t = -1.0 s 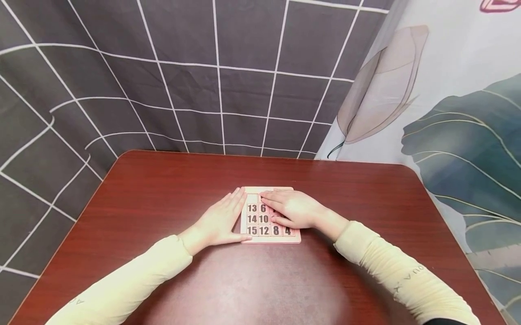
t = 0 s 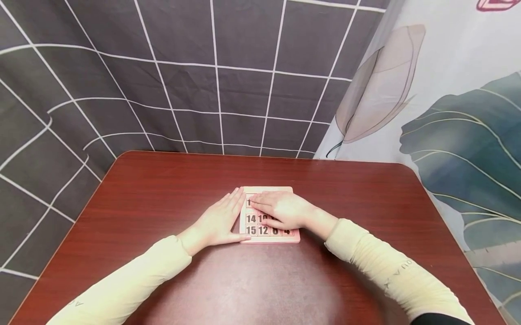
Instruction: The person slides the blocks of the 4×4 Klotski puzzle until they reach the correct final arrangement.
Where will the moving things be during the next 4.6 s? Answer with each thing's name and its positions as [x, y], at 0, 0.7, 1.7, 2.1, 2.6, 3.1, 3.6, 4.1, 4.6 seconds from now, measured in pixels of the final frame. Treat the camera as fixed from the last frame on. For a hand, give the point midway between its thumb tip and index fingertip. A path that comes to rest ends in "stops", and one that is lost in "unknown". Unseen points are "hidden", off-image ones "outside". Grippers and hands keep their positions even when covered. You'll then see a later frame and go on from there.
wooden tile number 14: [251, 218] [251, 218] [251, 209] stops
wooden tile number 15: [251, 230] [251, 230] [251, 230] [251, 228] [251, 218] stops
wooden tile number 12: [263, 230] [263, 230] [263, 230] [263, 230] [263, 230] [263, 230] [257, 229] [251, 230] [251, 230]
right hand: [259, 214] [258, 220] [259, 220] [262, 239] [262, 227] [273, 235] [269, 243] [267, 242] [286, 243]

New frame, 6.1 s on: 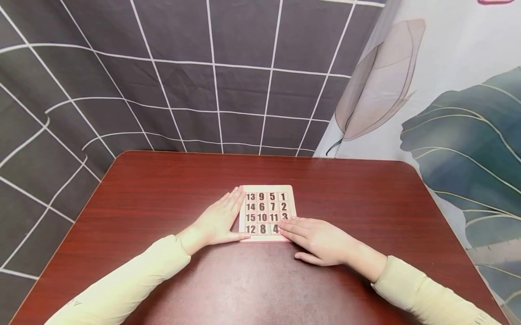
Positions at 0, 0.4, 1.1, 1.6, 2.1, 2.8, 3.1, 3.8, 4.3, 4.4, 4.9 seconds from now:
wooden tile number 3: [285, 217] [284, 217] [286, 228] stops
wooden tile number 2: [284, 207] [284, 207] [284, 207] [284, 207] [284, 208] [285, 218] stops
wooden tile number 5: [272, 196] [272, 196] [272, 196] [272, 196] [272, 196] [272, 196] [272, 196] [272, 196] [273, 197] [273, 196] [283, 196]
right hand: [290, 244] [290, 238] [295, 242] [294, 232] [292, 224] [292, 218] [289, 208] [291, 219] [281, 209] [279, 208] [290, 207]

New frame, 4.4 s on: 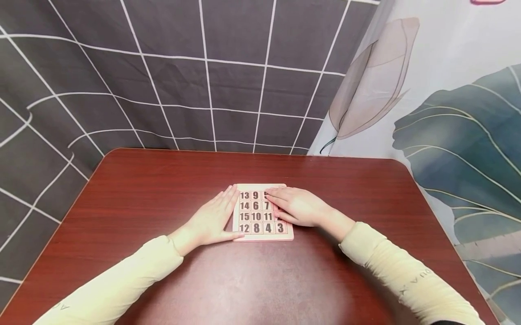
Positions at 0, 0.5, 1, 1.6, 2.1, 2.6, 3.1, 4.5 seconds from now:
wooden tile number 9: [256, 195] [256, 195] [256, 195] [258, 195] [266, 195] hidden hidden hidden
right hand: [273, 206] [284, 206] [274, 206] [264, 205] [271, 205] [251, 204] [259, 204] [250, 205]

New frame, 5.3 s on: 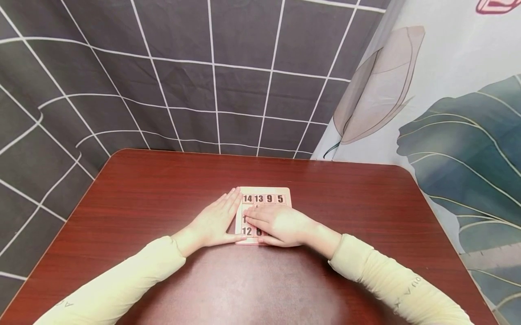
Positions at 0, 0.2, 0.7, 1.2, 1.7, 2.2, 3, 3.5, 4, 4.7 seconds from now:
wooden tile number 12: [247, 231] [247, 231] [247, 231] [247, 231] [247, 228] [247, 219] stops
wooden tile number 8: [259, 232] [259, 232] [259, 232] [259, 232] [259, 232] [259, 232] [256, 231] [247, 231] stops
wooden tile number 4: hidden hidden hidden hidden hidden hidden hidden hidden [270, 231] [259, 231]
right hand: [255, 229] [255, 231] [255, 220] [257, 235] [258, 240] [258, 231] [266, 246] [258, 245] [281, 246] [270, 248]

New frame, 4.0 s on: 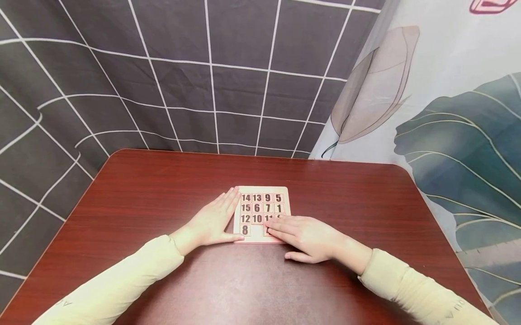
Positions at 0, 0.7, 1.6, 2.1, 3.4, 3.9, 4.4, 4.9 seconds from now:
wooden tile number 4: [268, 230] [257, 230] stops
wooden tile number 2: hidden hidden [281, 219] [281, 219] [281, 230] stops
right hand: [278, 245] [268, 246] [292, 248] [285, 246] [290, 247] [287, 226] stops

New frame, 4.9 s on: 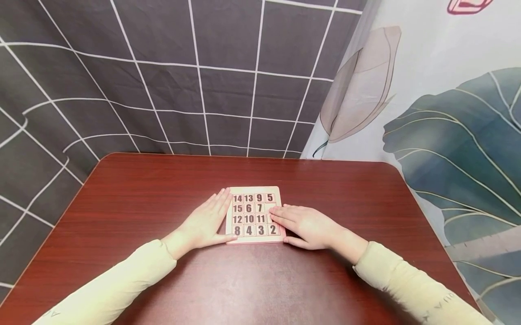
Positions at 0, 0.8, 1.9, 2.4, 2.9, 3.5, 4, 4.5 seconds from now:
wooden tile number 13: [249, 198] [249, 198] [249, 198] [249, 198] [249, 198] [249, 198] [248, 199] [260, 199]
wooden tile number 5: [270, 198] [271, 204] hidden [271, 209] [271, 209] [271, 209] hidden hidden
right hand: [280, 229] [276, 214] [263, 212] [272, 212] [271, 210] [267, 209] [255, 210] [265, 210]

